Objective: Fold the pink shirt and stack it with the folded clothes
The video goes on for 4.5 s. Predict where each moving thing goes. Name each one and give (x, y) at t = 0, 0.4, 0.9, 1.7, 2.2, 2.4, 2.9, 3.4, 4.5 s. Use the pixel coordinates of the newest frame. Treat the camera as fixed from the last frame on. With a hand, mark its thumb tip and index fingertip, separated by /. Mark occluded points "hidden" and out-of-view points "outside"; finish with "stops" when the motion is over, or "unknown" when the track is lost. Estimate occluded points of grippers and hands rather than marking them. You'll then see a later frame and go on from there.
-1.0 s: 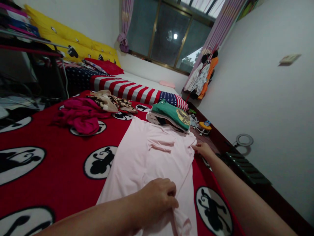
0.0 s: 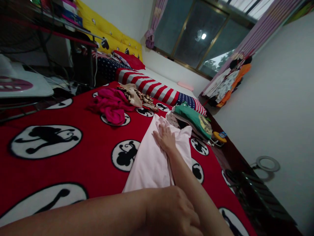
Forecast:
pink shirt with panda print: (158, 172) (159, 184) (160, 197) (161, 201) (161, 193) (163, 185) (160, 173) stops
left hand: outside (169, 150)/(177, 149) (168, 169)/(177, 171) (166, 183)/(175, 190) (170, 179)/(175, 184) (171, 159)/(177, 160) (177, 130)/(179, 128) (176, 127)/(175, 125) (191, 135)/(184, 133)
right hand: (157, 130)/(160, 126) (171, 130)/(170, 127) outside outside unknown

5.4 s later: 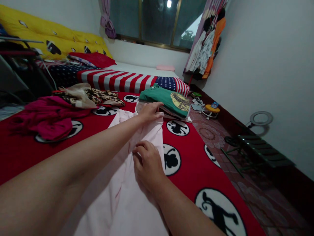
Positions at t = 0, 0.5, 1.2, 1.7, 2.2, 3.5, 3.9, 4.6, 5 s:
pink shirt with panda print: (127, 176) (123, 179) (122, 180) (127, 174) (124, 177) (110, 215) (99, 226) outside (128, 175)
left hand: (161, 116)/(162, 106) (120, 133)/(124, 131) (119, 139)/(115, 143) (130, 114)/(131, 110) (125, 117)/(126, 111) outside outside outside (98, 150)/(99, 139)
right hand: (135, 155)/(131, 155) (136, 156)/(130, 155) (136, 156)/(130, 157) (136, 156)/(130, 156) (136, 156)/(131, 156) outside outside outside/(151, 225) (159, 154)/(165, 145)

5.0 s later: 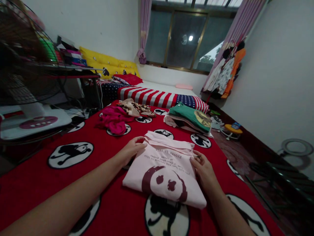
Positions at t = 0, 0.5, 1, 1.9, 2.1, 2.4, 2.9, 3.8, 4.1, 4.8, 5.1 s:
left hand: (149, 146)/(145, 140) (146, 139)/(152, 136) (156, 131)/(157, 128) (156, 133)/(158, 120) (160, 132)/(156, 131) (160, 125)/(159, 134) (161, 135)/(166, 129) (178, 154)/(184, 153) (175, 155)/(187, 147) (173, 155)/(186, 155) (174, 156)/(188, 150)
right hand: (190, 158)/(193, 153) (162, 155)/(160, 156) (168, 146)/(168, 139) (175, 143)/(174, 141) (175, 143)/(173, 141) (175, 143)/(173, 142) (191, 135)/(191, 134) (191, 140)/(192, 141) (195, 136)/(193, 137) (191, 136)/(192, 132) (191, 138)/(193, 141)

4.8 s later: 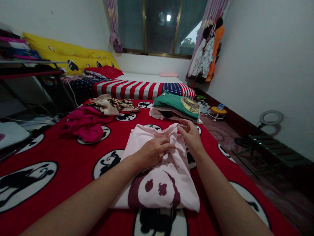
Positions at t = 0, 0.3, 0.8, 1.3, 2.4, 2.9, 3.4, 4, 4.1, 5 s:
left hand: (162, 151)/(176, 148) (163, 152)/(177, 142) (165, 148)/(162, 135) (165, 149)/(162, 136) (165, 149)/(162, 137) (165, 149)/(162, 136) (165, 148)/(162, 137) (165, 148)/(165, 137) (167, 148)/(170, 141) (169, 149)/(172, 145)
right hand: (179, 126)/(179, 121) (180, 128)/(182, 130) (177, 137)/(175, 133) (177, 136)/(172, 138) (174, 134)/(171, 131) (176, 135)/(173, 134) (174, 133)/(173, 134) (175, 134)/(173, 134) (174, 133)/(173, 134) (169, 137)/(169, 134)

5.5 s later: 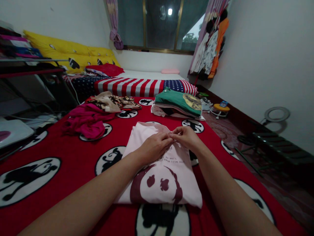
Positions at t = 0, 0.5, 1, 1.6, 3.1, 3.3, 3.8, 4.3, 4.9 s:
left hand: (171, 146)/(175, 142) (169, 146)/(174, 142) (171, 146)/(176, 142) (171, 146)/(175, 144) (165, 145)/(168, 144) stops
right hand: (170, 135)/(171, 136) (170, 129)/(170, 133) (177, 124)/(177, 127) (182, 123)/(183, 120) (163, 132)/(162, 132) stops

